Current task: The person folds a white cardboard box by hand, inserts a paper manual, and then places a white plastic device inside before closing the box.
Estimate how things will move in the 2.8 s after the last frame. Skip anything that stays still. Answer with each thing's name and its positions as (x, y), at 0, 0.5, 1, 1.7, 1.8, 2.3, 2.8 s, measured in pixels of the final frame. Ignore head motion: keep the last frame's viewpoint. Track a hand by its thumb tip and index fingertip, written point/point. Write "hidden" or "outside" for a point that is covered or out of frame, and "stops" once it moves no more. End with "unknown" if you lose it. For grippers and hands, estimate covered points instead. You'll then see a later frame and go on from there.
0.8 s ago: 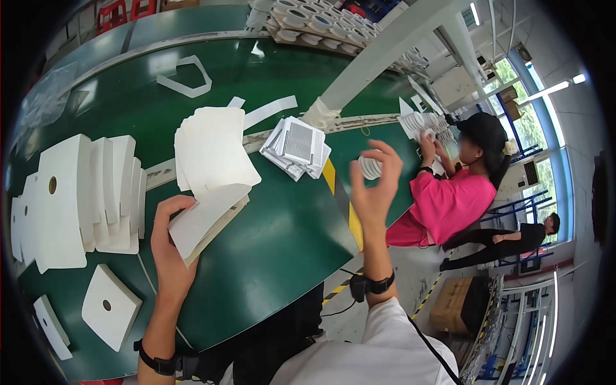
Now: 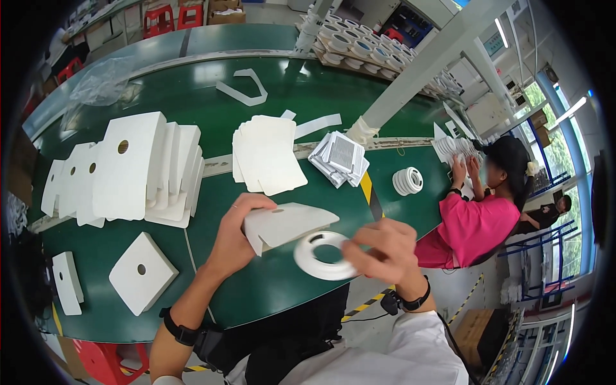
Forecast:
white cardboard box with round hole: (287, 224) (287, 245) (67, 290) (84, 271) stops
white cardboard box with round hole: (142, 273) (142, 273) (142, 273) (142, 273) (142, 273) (206, 277) (255, 283)
white plastic ring device: (413, 179) (413, 179) (413, 179) (422, 179) (424, 183) (336, 256) hidden
left hand: (276, 232)/(273, 207) (275, 258)/(275, 229) (78, 297)/(59, 283) (109, 295)/(101, 265) (131, 297)/(132, 263) (186, 279)/(189, 260) (237, 293)/(244, 275)
right hand: (346, 252)/(348, 245) (405, 188)/(405, 179) (420, 180)/(427, 171) (420, 182)/(424, 175) (423, 185)/(427, 177) (353, 234)/(342, 239) (286, 285)/(273, 282)

